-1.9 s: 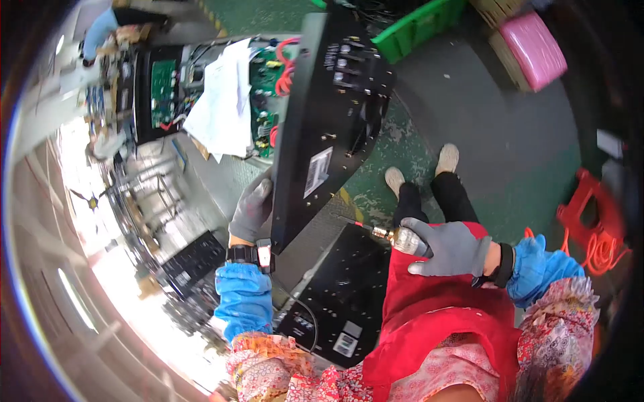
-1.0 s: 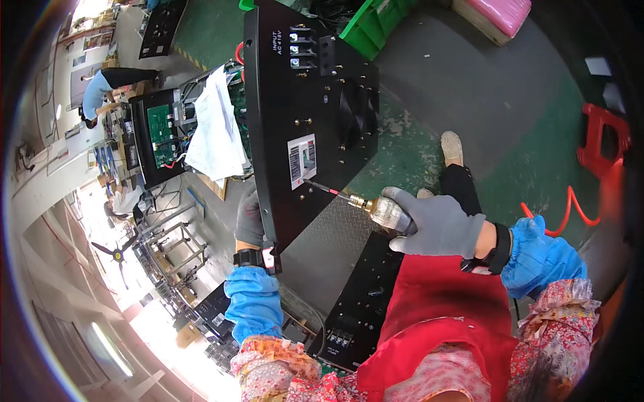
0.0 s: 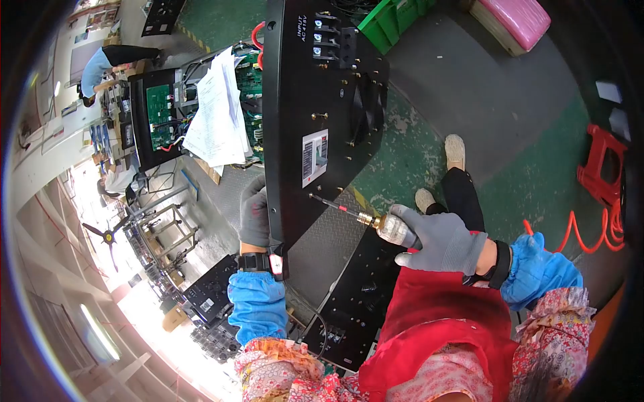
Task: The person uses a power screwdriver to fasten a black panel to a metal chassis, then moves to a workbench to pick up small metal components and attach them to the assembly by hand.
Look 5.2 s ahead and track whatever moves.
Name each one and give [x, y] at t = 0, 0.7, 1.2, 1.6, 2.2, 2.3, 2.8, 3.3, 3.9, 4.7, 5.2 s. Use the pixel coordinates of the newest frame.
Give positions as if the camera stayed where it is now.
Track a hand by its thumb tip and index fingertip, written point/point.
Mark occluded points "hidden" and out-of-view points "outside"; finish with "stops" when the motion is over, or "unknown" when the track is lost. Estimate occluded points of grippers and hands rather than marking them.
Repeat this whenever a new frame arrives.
black panel with terminal block: [322, 109] [316, 113] stops
right hand: [403, 259]/[398, 211] [400, 264]/[392, 215] [404, 262]/[389, 231] [403, 262]/[396, 206] [406, 253]/[395, 205] [405, 257]/[394, 207] [404, 252]/[393, 202] stops

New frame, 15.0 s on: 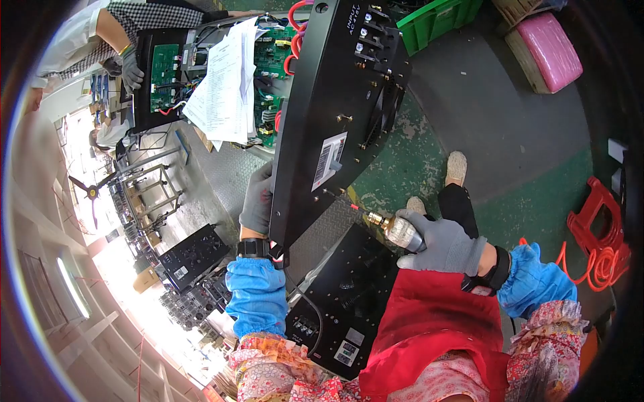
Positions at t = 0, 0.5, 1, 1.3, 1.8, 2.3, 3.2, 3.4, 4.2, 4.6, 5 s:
power screwdriver: [401, 232] [401, 233] [401, 231] [402, 233] [400, 232] [401, 232] [404, 229] [408, 228] [445, 182] [440, 174] [439, 173]
black panel with terminal block: [335, 113] [335, 113] [335, 112] [335, 113] [333, 114] [333, 115] [335, 110] [332, 112] [348, 101] [343, 99] [342, 99]
left hand: [282, 170]/[292, 165] [282, 170]/[291, 166] [282, 175]/[290, 165] [287, 174]/[293, 166] [286, 173]/[292, 163] [287, 171]/[295, 166] [287, 166]/[293, 161] [284, 170]/[289, 160] [291, 110]/[302, 98] [295, 104]/[302, 97] [295, 103]/[301, 97]
right hand: [404, 263]/[402, 213] [404, 262]/[403, 212] [405, 261]/[403, 212] [405, 261]/[403, 213] [406, 259]/[403, 215] [406, 260]/[404, 214] [408, 258]/[405, 209] [414, 259]/[410, 208] [450, 215]/[448, 160] [445, 206]/[442, 152] [443, 206]/[440, 153]

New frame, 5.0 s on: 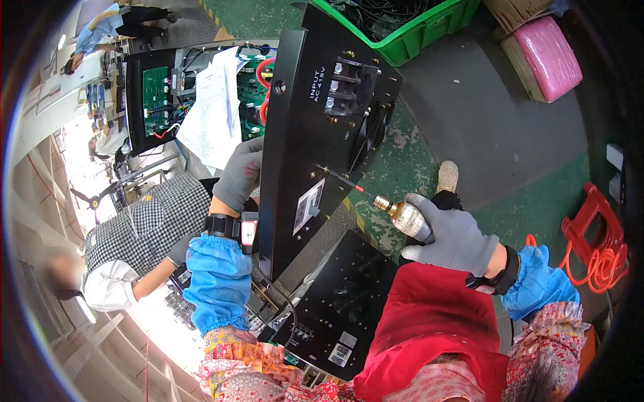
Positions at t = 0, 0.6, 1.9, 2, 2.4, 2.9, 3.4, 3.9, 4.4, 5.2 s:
right hand: [409, 252]/[413, 198] [410, 258]/[404, 207] [410, 243]/[409, 190] stops

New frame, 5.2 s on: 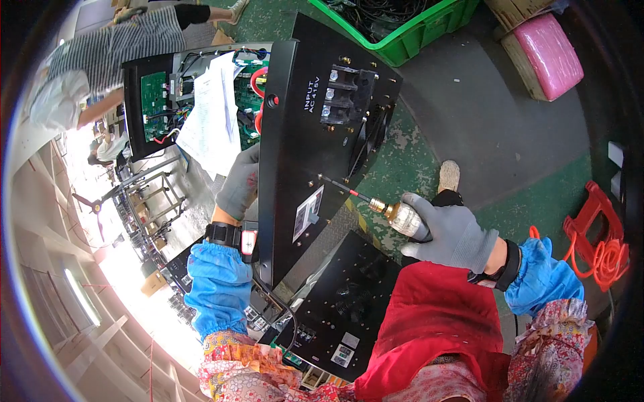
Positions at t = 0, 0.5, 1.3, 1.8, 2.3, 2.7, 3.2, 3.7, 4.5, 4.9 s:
power screwdriver: [406, 220] [406, 221] [406, 222] [405, 221] [443, 235] [453, 227] [429, 227] [445, 222] [611, 229] hidden
black panel with terminal block: [318, 150] [318, 150] [334, 146] [324, 150] [314, 153] [305, 164] [310, 177] [282, 185] [383, 141] hidden
left hand: [271, 162]/[278, 148] [270, 165]/[278, 149] [279, 164]/[283, 156] [279, 160]/[286, 154] [279, 155]/[286, 152] [265, 189]/[281, 169] [265, 190]/[281, 165] [257, 203]/[273, 176] [321, 143]/[256, 109] unknown
right hand: [409, 253]/[408, 198] [406, 252]/[407, 199] [408, 256]/[404, 195] [413, 255]/[413, 202] [443, 266]/[449, 213] [447, 254]/[459, 205] [417, 253]/[437, 206] [439, 247]/[453, 199] [607, 253]/[612, 235] unknown

